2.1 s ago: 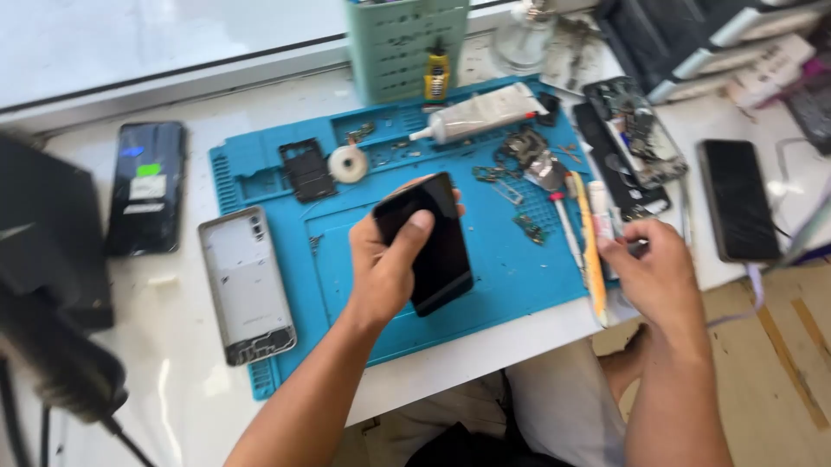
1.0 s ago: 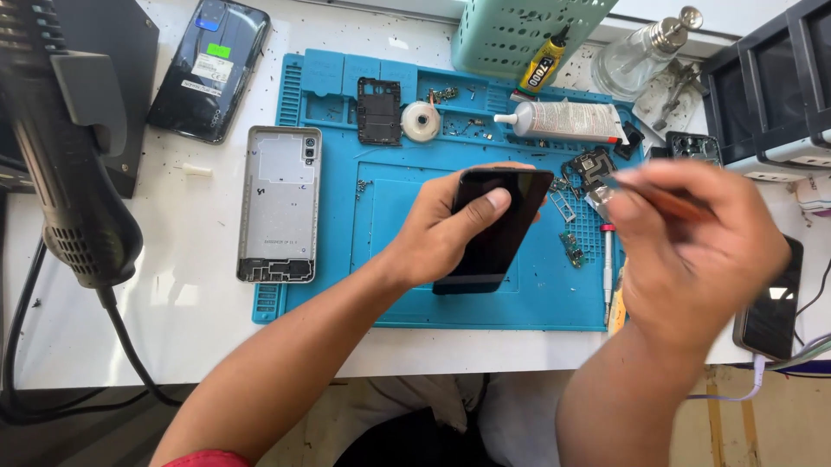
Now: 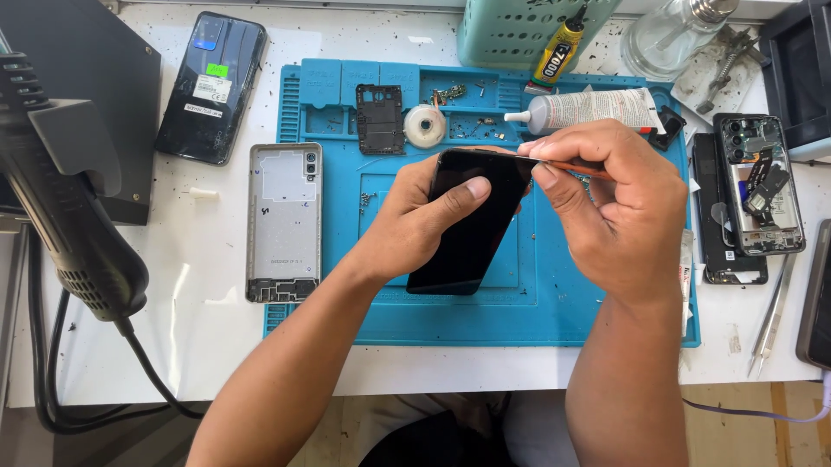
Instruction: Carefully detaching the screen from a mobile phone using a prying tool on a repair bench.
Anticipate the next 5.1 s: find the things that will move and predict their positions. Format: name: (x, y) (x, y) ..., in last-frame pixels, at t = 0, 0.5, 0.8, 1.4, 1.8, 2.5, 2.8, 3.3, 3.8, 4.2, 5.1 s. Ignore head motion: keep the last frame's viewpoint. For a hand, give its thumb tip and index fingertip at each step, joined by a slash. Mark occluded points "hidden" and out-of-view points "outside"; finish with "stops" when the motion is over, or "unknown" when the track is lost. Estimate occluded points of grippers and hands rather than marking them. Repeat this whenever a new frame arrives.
black phone with orange flex cable: (470, 223) (470, 224) (468, 226) (463, 229) (461, 231) (458, 232) (459, 233) (470, 246) (481, 260) (477, 256) (479, 253)
prying blade with reddish-brown handle: (579, 169) (572, 168) (559, 168) (548, 167) (544, 167) (539, 162) (549, 159) (577, 185) (607, 222) (609, 225) (593, 222)
left hand: (485, 184)/(512, 160) (493, 192)/(512, 161) (497, 201)/(510, 161) (494, 202)/(504, 157) (490, 203)/(499, 156) (493, 208)/(497, 158) (496, 214)/(501, 163) (502, 239)/(521, 192) (509, 262)/(535, 215) (506, 258)/(530, 211) (505, 250)/(527, 212)
right hand: (540, 160)/(542, 157) (542, 158)/(544, 160) (541, 152)/(537, 162) (527, 148)/(526, 160) (522, 147)/(521, 162) (513, 140)/(516, 158) (518, 145)/(525, 158) (535, 185)/(546, 192) (560, 216)/(572, 211) (562, 212)/(583, 207) (545, 213)/(557, 210)

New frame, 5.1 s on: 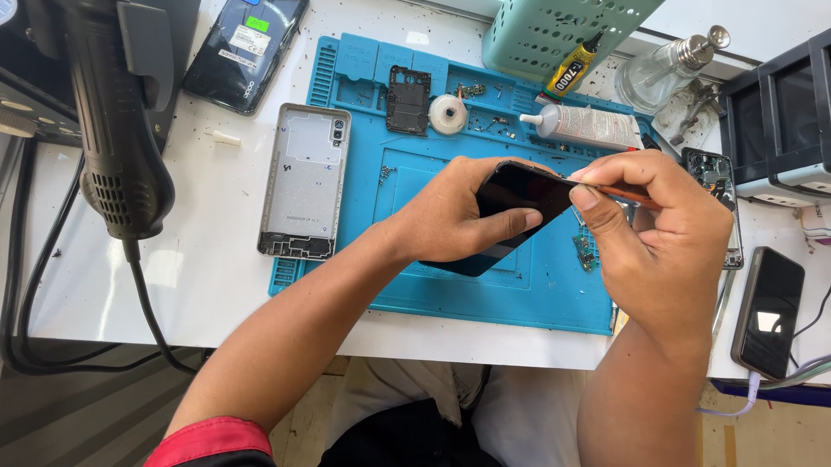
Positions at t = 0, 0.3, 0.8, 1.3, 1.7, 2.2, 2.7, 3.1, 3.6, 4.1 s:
prying blade with reddish-brown handle: (619, 193) (619, 193) (582, 183) (570, 170) (571, 167) (596, 166) (620, 171) (627, 177) hidden hidden
left hand: (538, 214)/(556, 186) (538, 215)/(555, 187) (536, 212)/(532, 204) (536, 206)/(532, 193) (534, 203)/(541, 183) (539, 214)/(560, 175) (551, 219)/(554, 161) (563, 225)/(542, 173) (556, 234)/(524, 172) (548, 228)/(517, 170)
right hand: (579, 184)/(589, 182) (577, 181)/(587, 183) (581, 169)/(572, 179) (573, 148)/(563, 169) (568, 151)/(564, 162) (567, 168)/(578, 174) (583, 183)/(583, 183) (594, 188)/(587, 167) (605, 193)/(565, 187) (594, 183)/(549, 170)

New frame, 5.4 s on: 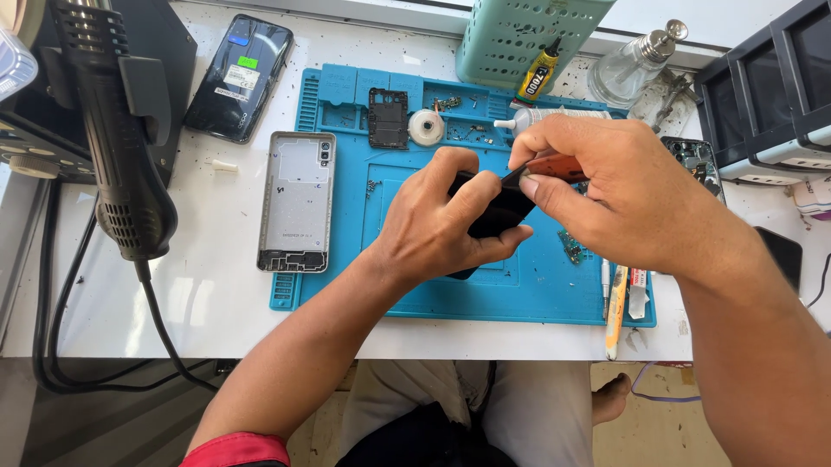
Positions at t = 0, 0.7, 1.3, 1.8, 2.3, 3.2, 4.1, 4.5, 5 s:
prying blade with reddish-brown handle: (552, 169) (561, 170) (557, 199) hidden hidden (557, 179) hidden hidden (521, 191)
left hand: (527, 228)/(492, 185) (542, 222)/(497, 187) (534, 226)/(492, 184) (524, 210)/(495, 171) (529, 209)/(495, 172) (533, 229)/(497, 178) (531, 222)/(496, 181) (511, 205)/(485, 178) (525, 223)/(490, 179)
right hand: (529, 179)/(515, 174) (534, 184)/(522, 181) (553, 196)/(540, 197) (553, 194)/(524, 188) (549, 183)/(520, 193) (531, 197)/(520, 193) (540, 207)/(517, 204) (548, 201)/(505, 199) (527, 197)/(510, 192)

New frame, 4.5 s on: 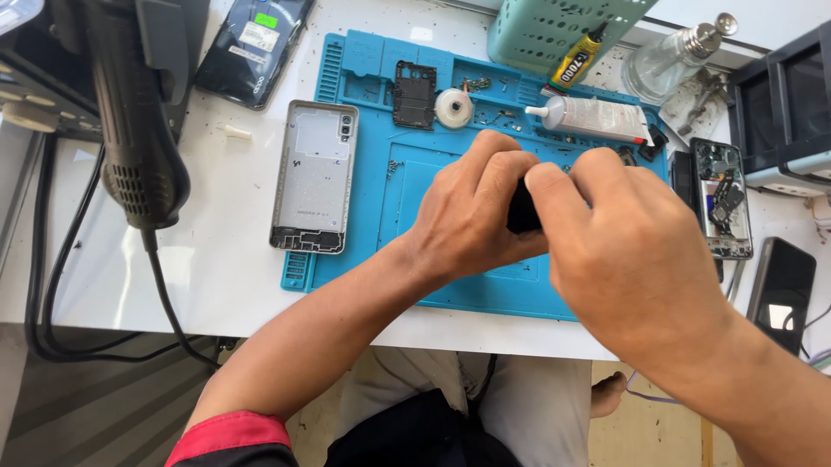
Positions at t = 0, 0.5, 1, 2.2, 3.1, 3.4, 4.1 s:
black phone with orange flex cable: (522, 210) (530, 213) (534, 221) (550, 275) (540, 248) (521, 230) (519, 212)
prying blade with reddish-brown handle: hidden (571, 185) (591, 192) (607, 275) hidden hidden hidden
left hand: (552, 198)/(532, 167) (563, 218)/(534, 169) (571, 230)/(534, 183) (575, 289)/(552, 251) (575, 265)/(552, 219) (553, 222)/(542, 195) (557, 215)/(525, 178)
right hand: (599, 197)/(552, 192) (577, 192)/(559, 185) (576, 206)/(563, 194) (587, 290)/(578, 271) (596, 258)/(579, 253) (588, 214)/(565, 230) (602, 198)/(564, 208)

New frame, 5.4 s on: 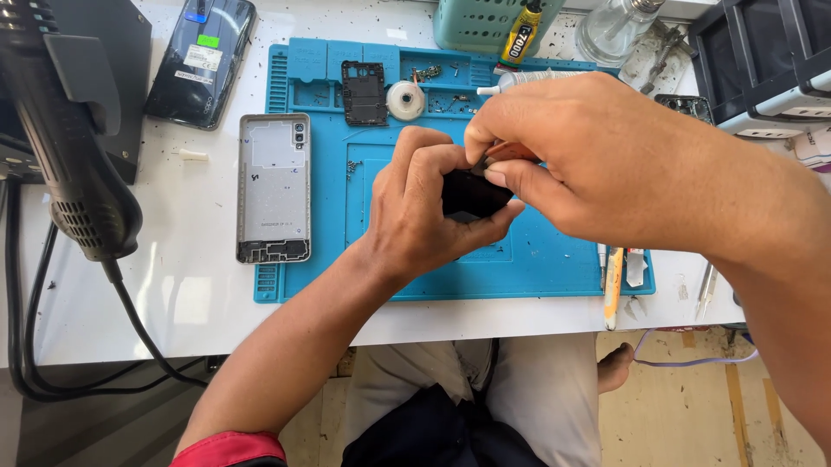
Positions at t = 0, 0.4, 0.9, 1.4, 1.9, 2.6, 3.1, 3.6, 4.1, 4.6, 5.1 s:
black phone with orange flex cable: (471, 197) (474, 205) (492, 245) (509, 280) (489, 273) (492, 253) (498, 236) (484, 231) (481, 222) (489, 233) (493, 243)
prying blade with reddish-brown handle: (508, 153) (521, 152) (546, 224) (553, 274) (557, 275) (587, 261) hidden hidden hidden (552, 212) (558, 247)
left hand: (519, 203)/(462, 154) (518, 210)/(462, 165) (528, 250)/(489, 223) (526, 294)/(497, 261) (530, 292)/(473, 281) (541, 265)/(480, 267) (527, 263)/(481, 239) (525, 234)/(484, 195) (524, 223)/(477, 184) (531, 246)/(476, 208) (530, 274)/(468, 245)
right hand: (500, 170)/(488, 175) (512, 172)/(492, 182) (533, 240)/(513, 230) (554, 285)/(521, 271) (552, 290)/(529, 278) (567, 269)/(560, 254) (549, 258)/(542, 235) (531, 226)/(520, 217) (528, 210)/(508, 203) (526, 225)/(525, 221) (542, 257)/(533, 255)

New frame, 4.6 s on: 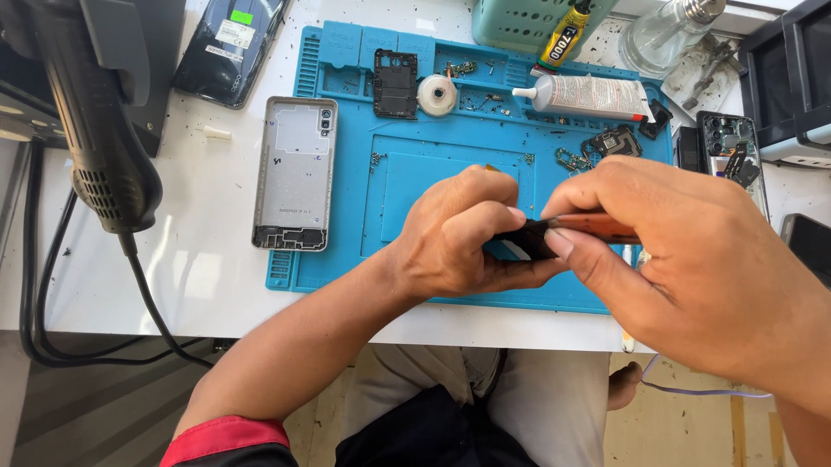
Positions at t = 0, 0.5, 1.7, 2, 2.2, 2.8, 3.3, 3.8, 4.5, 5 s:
black phone with orange flex cable: (521, 243) (524, 253) (514, 233) (519, 245) (521, 256) (525, 276) (516, 259) (504, 239) (497, 228) (484, 215)
prying blade with reddish-brown handle: (593, 227) (598, 266) (580, 227) (603, 239) (643, 254) (734, 278) (678, 272) (635, 260) (674, 266) (663, 257)
left hand: (563, 260)/(512, 215) (558, 289)/(499, 253) (546, 246)/(504, 230) (553, 264)/(500, 233) (561, 274)/(503, 249) (565, 296)/(506, 286) (558, 274)/(496, 250) (553, 258)/(484, 224) (552, 258)/(465, 221) (534, 242)/(448, 204)
right hand: (564, 239)/(562, 233) (580, 275)/(568, 271) (555, 236)/(552, 236) (585, 244)/(577, 225) (615, 257)/(610, 238) (706, 273)/(689, 266) (682, 270)/(667, 257) (631, 267)/(638, 250) (702, 260)/(705, 255) (679, 247)/(689, 239)

